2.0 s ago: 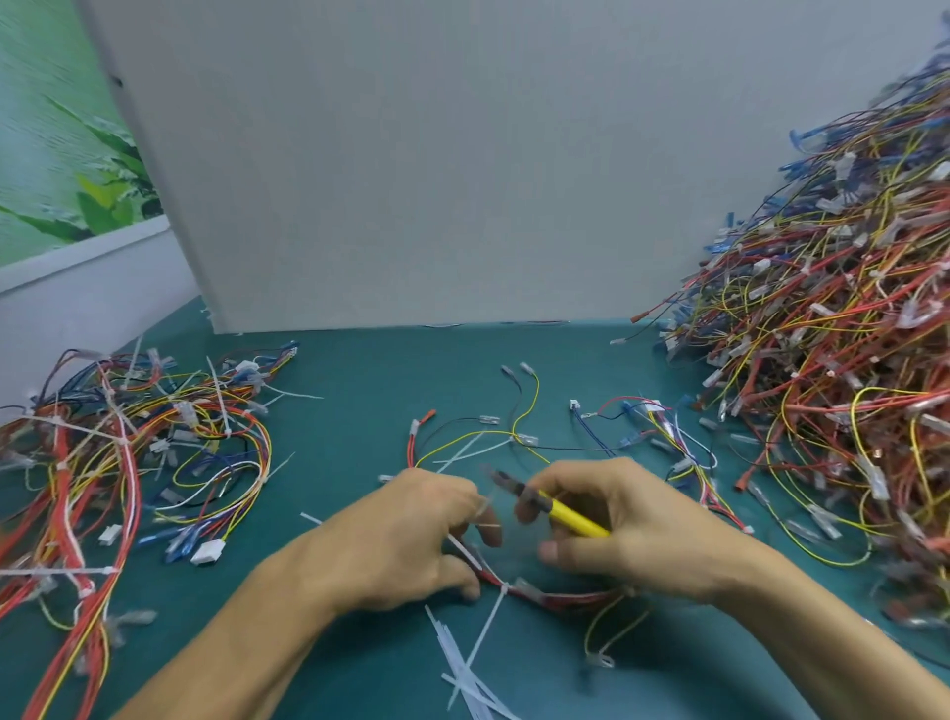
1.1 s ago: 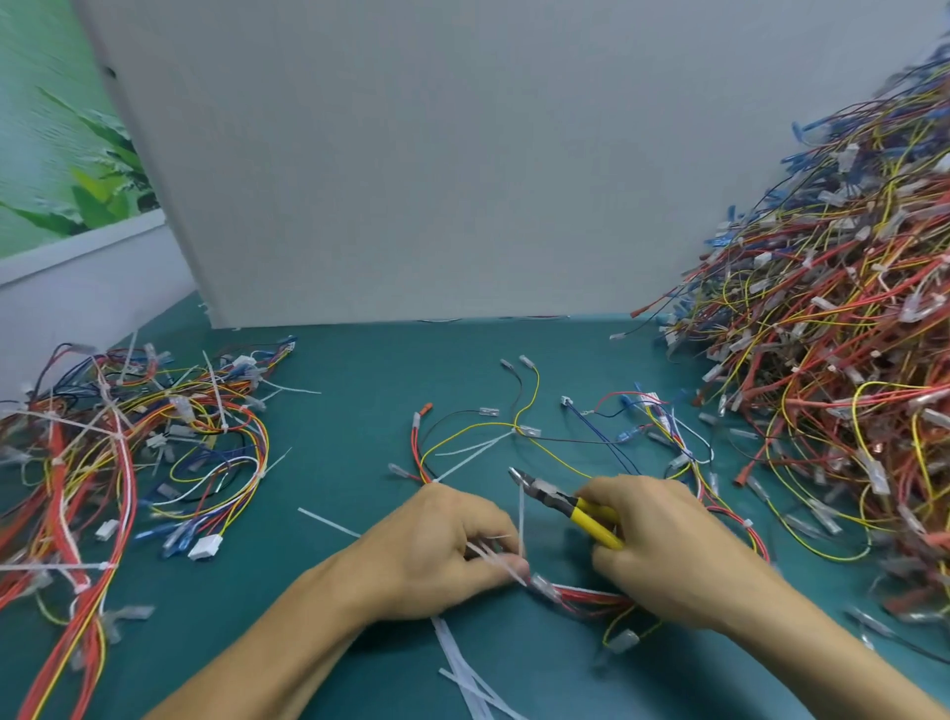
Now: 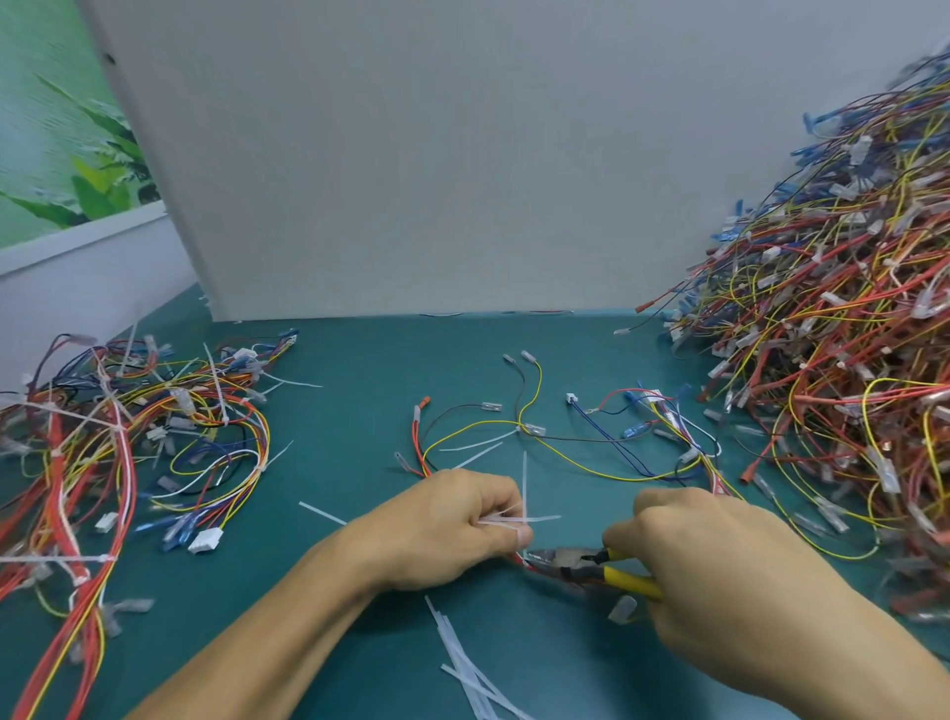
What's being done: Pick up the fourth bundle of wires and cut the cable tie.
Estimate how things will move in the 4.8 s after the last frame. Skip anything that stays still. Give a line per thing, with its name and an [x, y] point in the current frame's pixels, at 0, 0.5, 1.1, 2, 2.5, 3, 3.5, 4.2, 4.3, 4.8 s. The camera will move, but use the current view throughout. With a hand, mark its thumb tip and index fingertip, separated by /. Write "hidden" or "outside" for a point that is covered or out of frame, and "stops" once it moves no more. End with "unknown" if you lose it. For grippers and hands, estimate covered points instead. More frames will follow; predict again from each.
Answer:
yellow-handled wire cutters: [601, 570] [592, 573] [597, 572] [485, 518] [496, 519] [490, 511] [484, 509] [538, 450] [552, 439] [553, 432]
red and yellow wire bundle: [591, 586] [579, 589] [586, 596] [510, 573] [554, 600] [554, 600] [526, 583] [592, 620] stops
bunch of white cable tie tails: [514, 520] [515, 521] [497, 476] [443, 454] [420, 453] [416, 447] [417, 447] [397, 396] [382, 388] [437, 434]
left hand: [531, 528]/[512, 541] [531, 530]/[517, 548] [507, 498]/[489, 508] [457, 446]/[444, 459] [444, 469]/[429, 475] [444, 454]/[423, 477] [442, 458]/[410, 477] [411, 420]/[409, 436] [398, 410]/[407, 418] [471, 436]/[470, 451]
right hand: [636, 563]/[616, 546] [625, 563]/[612, 554] [641, 561]/[638, 560] [493, 515]/[515, 512] [520, 523]/[543, 519] [510, 516]/[520, 510] [501, 512]/[510, 506] [548, 453]/[549, 444] [559, 438]/[564, 433] [561, 445]/[568, 443]

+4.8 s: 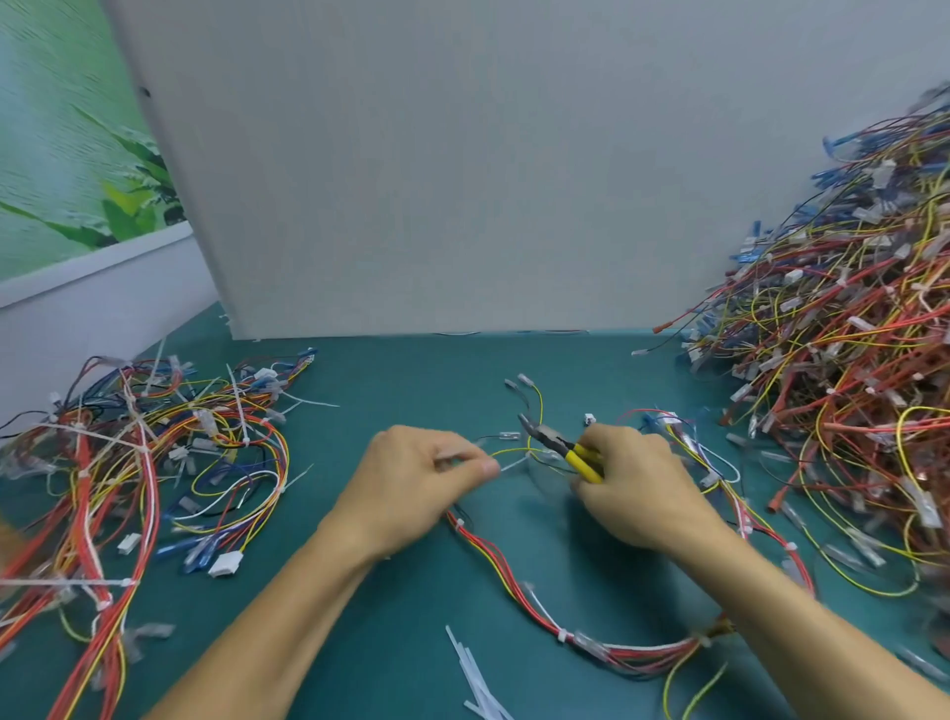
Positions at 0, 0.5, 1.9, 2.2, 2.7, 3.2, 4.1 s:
yellow-handled wire cutters: [573, 456] [607, 441] [575, 512] [575, 515] [573, 522] [570, 524] [568, 530]
red and yellow wire bundle: [620, 658] [627, 706] stops
bunch of white cable tie tails: [457, 459] [464, 459] [484, 463] [487, 465] [495, 473] [496, 476] [529, 573]
left hand: [492, 460]/[491, 476] [501, 457]/[499, 422] [506, 473]/[482, 515] [505, 485]/[476, 511] [512, 493]/[474, 524] [513, 492]/[474, 523] [518, 583]/[514, 612]
right hand: [582, 470]/[589, 468] [599, 493]/[581, 480] [609, 523]/[612, 514] [607, 526]/[614, 517] [604, 531]/[602, 524] [604, 521]/[616, 527] [566, 555]/[599, 536]

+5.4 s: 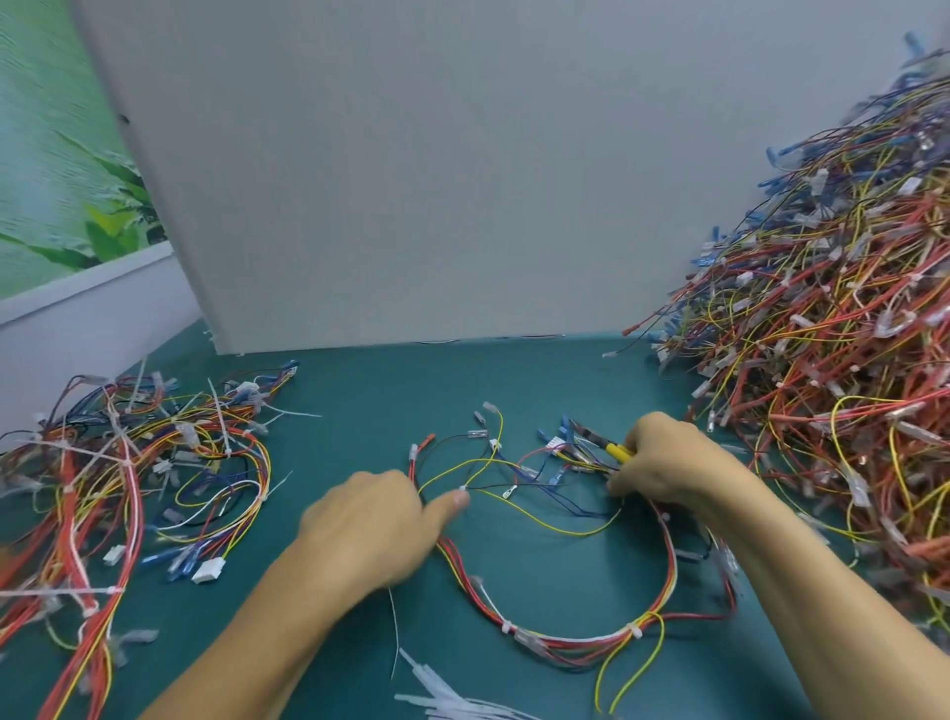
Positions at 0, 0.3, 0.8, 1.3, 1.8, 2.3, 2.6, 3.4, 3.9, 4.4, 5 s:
yellow-handled wire cutters: [613, 450] [628, 399] [645, 361] [666, 390] [679, 390] [633, 352] [632, 341] [663, 361] [695, 359] [709, 359] [760, 294]
red and yellow wire bundle: [579, 649] [544, 600] [492, 507] [509, 447] [494, 402] [527, 526] [548, 541] [503, 453] [509, 412] [522, 420] [594, 432]
left hand: [466, 491]/[391, 534] [414, 481]/[402, 500] [396, 374]/[405, 371] [335, 345]/[351, 349] [305, 365]/[321, 362] [433, 365]/[439, 376] [406, 359]/[442, 353] [338, 351]/[323, 345] [334, 368]/[319, 350] [327, 382]/[352, 381] [459, 428]/[447, 467]
right hand: [606, 486]/[634, 476] [623, 426]/[638, 434] [603, 358]/[613, 366] [643, 351]/[653, 359] [657, 356]/[666, 356] [585, 342]/[588, 338] [583, 341]/[581, 340] [623, 335]/[626, 331] [661, 323]/[664, 317] [679, 319]/[688, 310] [714, 257]/[732, 253]

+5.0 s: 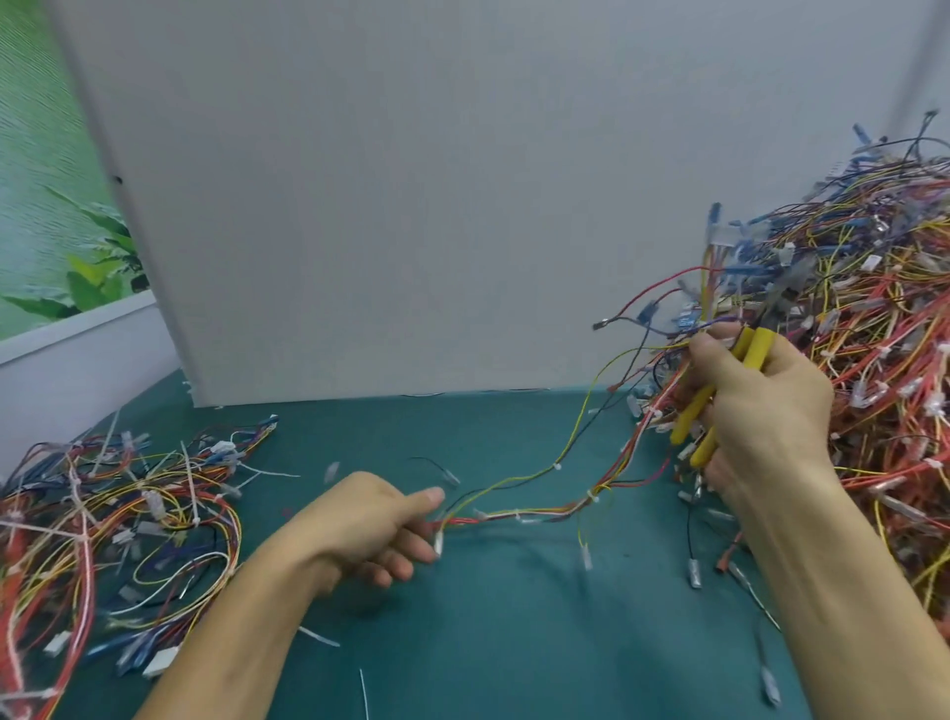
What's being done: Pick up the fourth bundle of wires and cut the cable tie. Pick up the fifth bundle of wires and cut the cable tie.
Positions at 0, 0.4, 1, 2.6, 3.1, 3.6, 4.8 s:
yellow-handled wire cutters: [738, 368] [603, 389] [594, 371] outside [704, 272] [542, 495] [457, 605]
red and yellow wire bundle: [579, 505] [549, 553] [495, 551] [847, 139] hidden hidden hidden
small heap of tied wire bundles: [107, 552] [107, 552] [107, 552] [107, 552] [107, 552] [107, 552] [61, 559]
left hand: [441, 495]/[428, 538] [549, 494]/[514, 426] [491, 441]/[484, 423] [489, 471]/[488, 462] [462, 465]/[466, 460] [359, 429]/[370, 434] [234, 460]/[229, 451]
right hand: [692, 329]/[708, 328] [550, 391]/[558, 395] [543, 385]/[562, 391] outside unknown

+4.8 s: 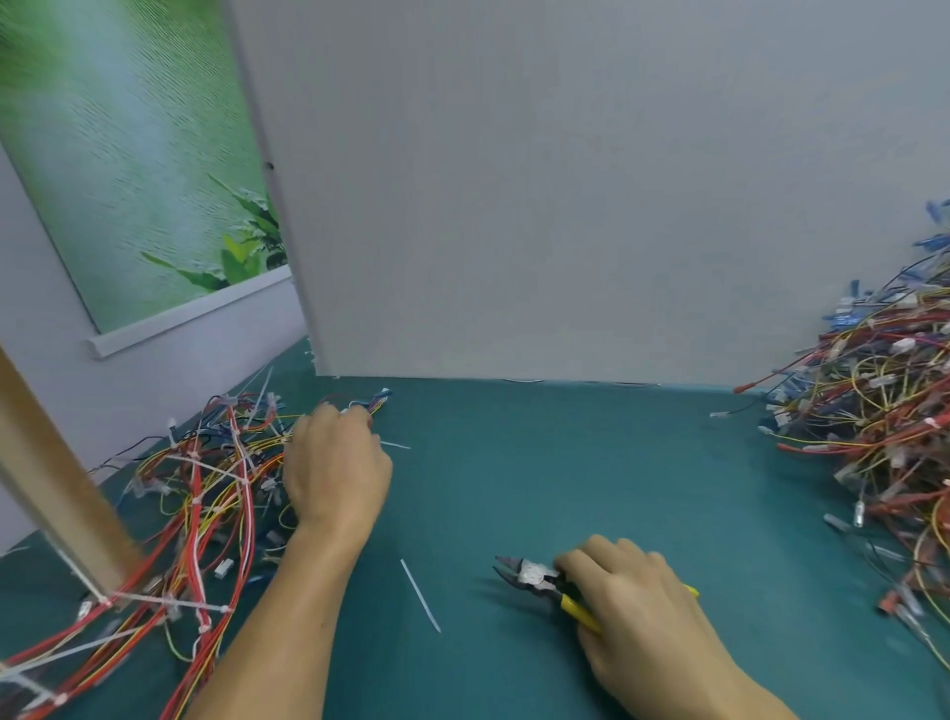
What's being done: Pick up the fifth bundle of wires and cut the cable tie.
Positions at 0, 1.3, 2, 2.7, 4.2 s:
yellow-handled wire cutters: [572, 597] [570, 599] [571, 596] [581, 455] [664, 375]
red and yellow wire bundle: hidden hidden [257, 542] [387, 568] [436, 540]
small heap of tied wire bundles: [237, 497] [307, 492] [312, 511] [348, 520] [331, 516]
left hand: [363, 427]/[358, 418] [243, 442]/[229, 407] [384, 393]/[368, 424] [530, 497]/[517, 496] [442, 491]/[382, 394]
right hand: [577, 622]/[559, 598] [586, 643]/[562, 610] [578, 592]/[549, 568] [536, 441]/[544, 453] [626, 352]/[645, 337]

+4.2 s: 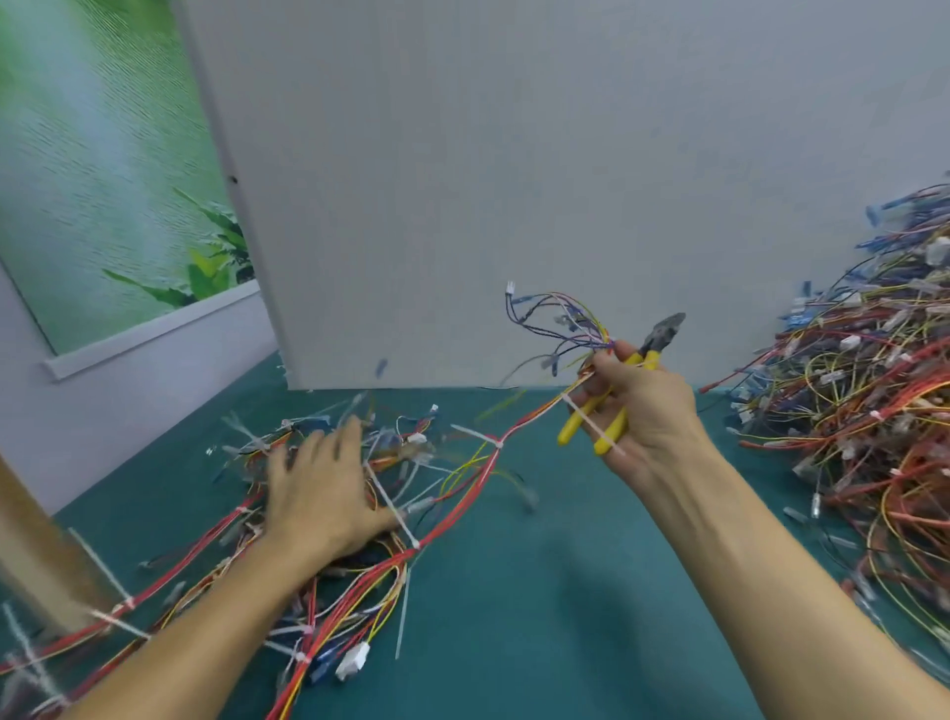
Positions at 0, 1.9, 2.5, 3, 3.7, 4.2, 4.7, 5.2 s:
yellow-handled wire cutters: [626, 379] [685, 429] [714, 456] [698, 467] [699, 467] [697, 468] [690, 463] [680, 455]
red and yellow wire bundle: [408, 552] [410, 512] [445, 565] [433, 566] stops
small heap of tied wire bundles: [297, 534] [266, 526] [265, 538] [263, 552] [247, 519] [254, 502] stops
left hand: [415, 502]/[352, 407] [333, 455]/[350, 453] [354, 455]/[366, 443] [378, 434]/[379, 423] [425, 454]/[429, 435] [484, 472]/[494, 473] [476, 490]/[487, 492] [492, 470]/[483, 471]
right hand: [590, 357]/[607, 341] [639, 414]/[660, 397] [670, 437]/[696, 417] [647, 456]/[669, 435] [656, 456]/[670, 428] [653, 459]/[666, 430] [648, 455]/[656, 423] [639, 445]/[646, 417]

